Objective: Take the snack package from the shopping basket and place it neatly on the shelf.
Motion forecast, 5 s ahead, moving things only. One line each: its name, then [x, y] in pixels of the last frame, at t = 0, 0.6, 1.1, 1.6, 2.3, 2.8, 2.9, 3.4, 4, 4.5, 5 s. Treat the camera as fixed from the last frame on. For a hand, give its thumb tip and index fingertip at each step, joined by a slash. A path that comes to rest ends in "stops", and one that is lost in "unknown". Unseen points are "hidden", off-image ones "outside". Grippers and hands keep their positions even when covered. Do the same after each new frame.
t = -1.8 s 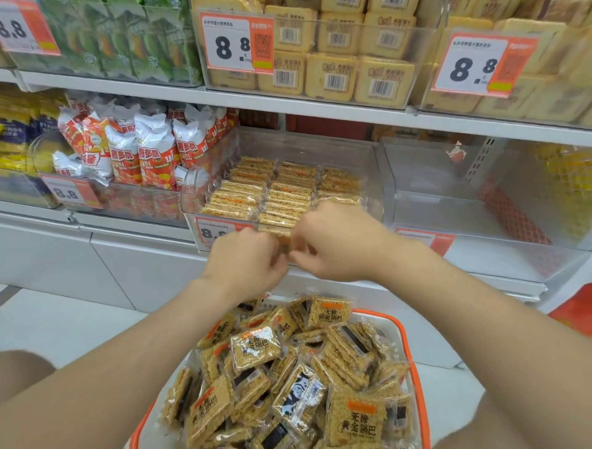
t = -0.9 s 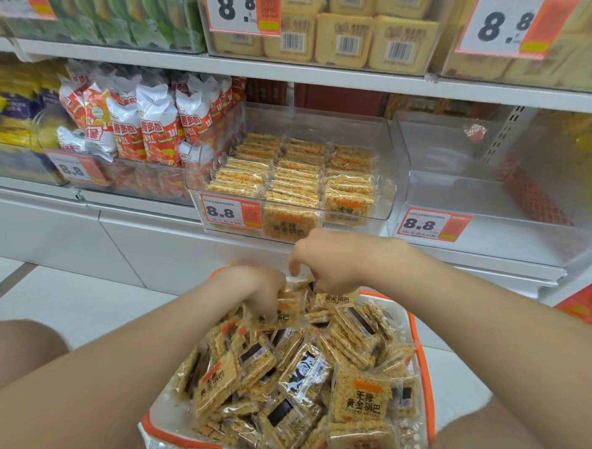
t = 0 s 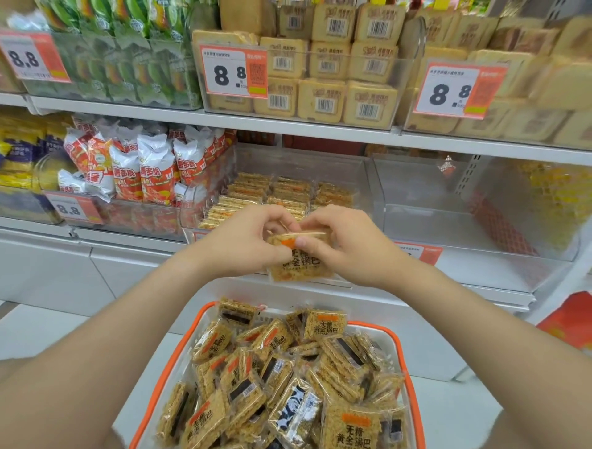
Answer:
rice cracker packet with orange label: [299, 257] [328, 226] [320, 230] [322, 237] [323, 244] [323, 244] [323, 244] [323, 244] [323, 244] hidden hidden
rice cracker packet with orange label: [239, 313] [239, 313] [239, 313] [239, 313] [239, 313] [249, 310] [252, 309] [267, 320] [273, 257] [301, 222] [305, 230]
left hand: [290, 252]/[300, 233] [302, 247]/[298, 225] [296, 253]/[297, 226] [277, 242]/[290, 234] [232, 306]/[232, 308] [227, 312]/[236, 302] [231, 309]/[240, 302] [258, 299]/[259, 312] [265, 227]/[271, 240] [275, 224]/[281, 218] [294, 211]/[295, 196]
right hand: [297, 239]/[296, 231] [332, 207]/[330, 202] [326, 236]/[332, 228] [322, 229]/[327, 230] [280, 305]/[287, 313] [284, 308]/[289, 314] [288, 309]/[293, 315] [282, 363]/[286, 302] [287, 262]/[288, 244] [310, 220]/[321, 179] [312, 218]/[308, 206]

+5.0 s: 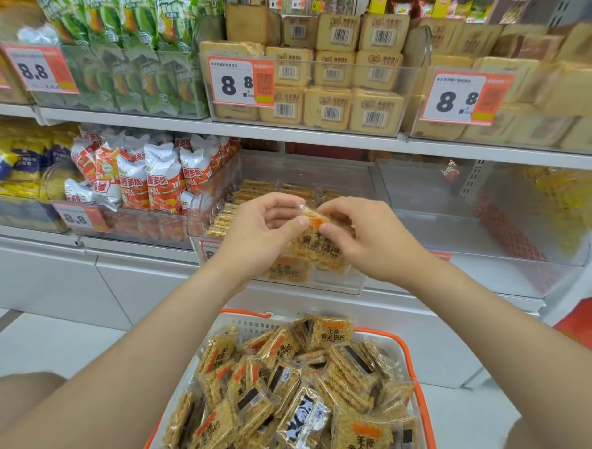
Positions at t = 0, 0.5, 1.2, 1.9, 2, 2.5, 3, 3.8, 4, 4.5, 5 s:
rice cracker packet with orange label: [316, 239] [333, 232] [337, 231] [329, 248] [331, 248] [331, 252] [337, 266] [337, 268] [337, 268] [337, 268] hidden
rice cracker packet with orange label: hidden hidden hidden hidden hidden hidden hidden hidden hidden [254, 349] [283, 325]
left hand: [303, 218]/[303, 203] [300, 249]/[305, 254] [304, 252]/[296, 259] [305, 251]/[296, 255] [305, 250]/[295, 256] [303, 252]/[294, 261] [297, 262]/[319, 242] [219, 342]/[229, 327] [218, 340]/[229, 333] [248, 316]/[264, 321] [308, 277]/[300, 267]
right hand: [320, 225]/[316, 213] [340, 220]/[336, 206] [358, 216]/[326, 200] [324, 238]/[314, 229] [325, 242]/[324, 225] [330, 262]/[331, 234] [352, 239]/[332, 245] [284, 332]/[275, 338] [284, 328]/[275, 334] [293, 319]/[299, 318] [308, 315]/[323, 309]

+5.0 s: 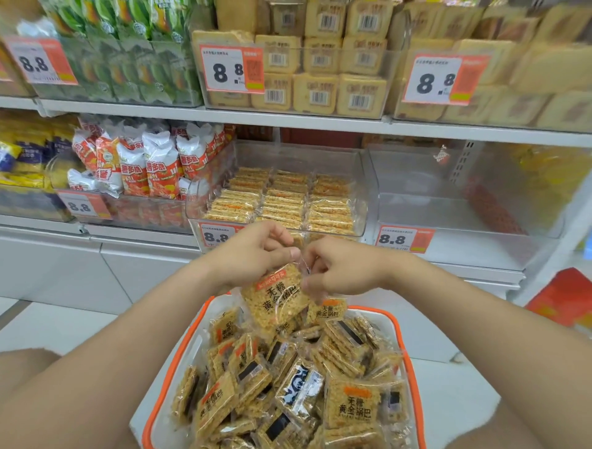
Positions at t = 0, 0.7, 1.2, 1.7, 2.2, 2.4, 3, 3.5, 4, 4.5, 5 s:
rice cracker packet with orange label: [276, 296] [422, 189] [416, 195] [404, 196] [389, 202] [379, 188] [376, 192] [378, 193] stops
rice cracker packet with orange label: [352, 405] [352, 405] [352, 405] [352, 405] [352, 405] [352, 405] [352, 405] [352, 405] [352, 405] [352, 405] [324, 282]
left hand: [299, 252]/[291, 244] [384, 210]/[392, 190] [376, 226]/[385, 221] [363, 236]/[383, 225] [401, 225]/[393, 226] [378, 211]/[360, 192] [366, 218]/[352, 216] [378, 214]/[362, 204] [350, 287]/[340, 289] [348, 393]/[343, 378] [311, 259]/[320, 264]
right hand: [299, 286]/[312, 281] [450, 170]/[439, 187] [434, 185]/[441, 180] [421, 185]/[425, 175] [404, 196]/[392, 189] [397, 186]/[388, 175] [389, 193]/[385, 183] [393, 196]/[392, 173] [373, 212]/[374, 227] [364, 321]/[370, 329] [344, 276]/[341, 281]

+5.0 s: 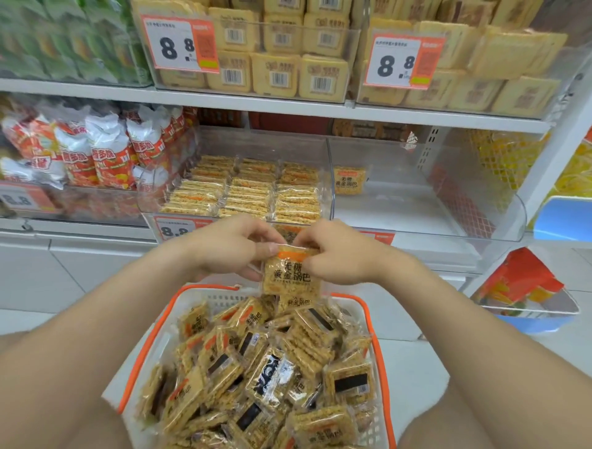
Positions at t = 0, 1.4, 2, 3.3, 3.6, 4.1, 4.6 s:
rice cracker packet with orange label: [291, 271] [302, 193] [301, 208] [301, 211] [304, 211] [296, 210] [295, 220]
left hand: [276, 248]/[286, 253] [295, 215]/[270, 207] [273, 210]/[275, 208] [269, 203]/[261, 210] [273, 204]/[262, 211] [259, 217]/[256, 226] [265, 225]/[244, 222]
right hand: [310, 265]/[307, 269] [307, 177]/[312, 178] [298, 196]/[298, 190] [298, 196]/[301, 190] [301, 196]/[303, 190] [294, 201]/[300, 202] [287, 208]/[288, 202]

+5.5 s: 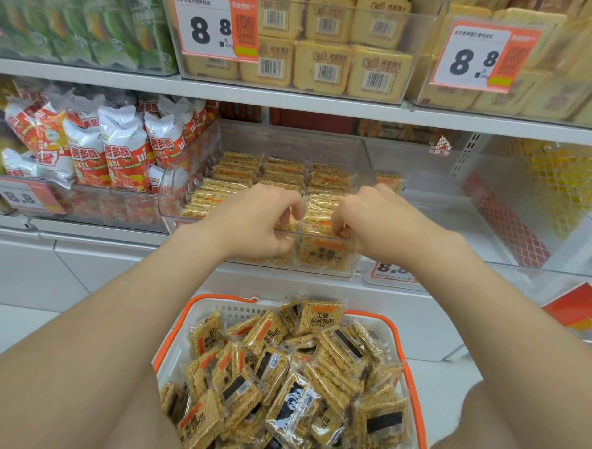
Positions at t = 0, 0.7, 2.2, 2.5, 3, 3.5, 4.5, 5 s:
rice cracker packet with orange label: hidden outside [332, 304] [275, 240] [240, 154] [226, 141] [237, 141] [237, 141]
rice cracker packet with shiny black back: [293, 405] [293, 405] [293, 405] [293, 405] [293, 405] [293, 405] [293, 405] [287, 424]
left hand: [294, 242]/[301, 221] [306, 253]/[312, 248] [308, 244]/[306, 271] [259, 186]/[252, 221] [226, 213]/[208, 224] [228, 214]/[205, 224] [224, 334]/[214, 323] [243, 385]/[234, 365]
right hand: [349, 225]/[332, 228] [349, 276]/[338, 279] [332, 259]/[316, 250] [288, 224]/[288, 205] [257, 151]/[261, 136] [244, 137]/[238, 119] [262, 302]/[267, 306] [314, 409]/[271, 386]

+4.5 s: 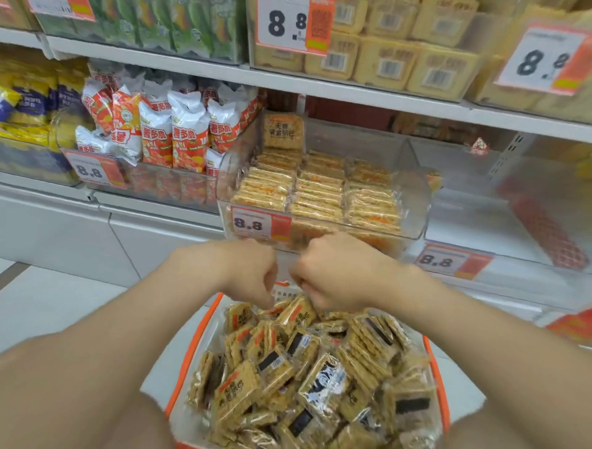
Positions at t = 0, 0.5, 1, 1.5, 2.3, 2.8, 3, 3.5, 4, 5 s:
rice cracker packet with shiny black back: [325, 383] [318, 397] [304, 312] [314, 241] [298, 149] [280, 139] [289, 158] [312, 186] [411, 166] [421, 188]
left hand: [274, 306]/[263, 296] [285, 355]/[274, 338] [319, 268]/[285, 288] [302, 185]/[308, 213] [269, 186]/[260, 180] [266, 190]/[250, 193] [285, 183]/[260, 148] [317, 217]/[297, 160] [389, 203]/[376, 125] [435, 207]/[417, 205]
right hand: [312, 280]/[316, 283] [345, 386]/[304, 361] [308, 326]/[306, 319] [344, 200]/[331, 228] [303, 135]/[315, 132] [288, 127]/[296, 118] [303, 145]/[301, 129] [340, 179]/[329, 154] [433, 155]/[432, 175] [435, 191]/[440, 174]

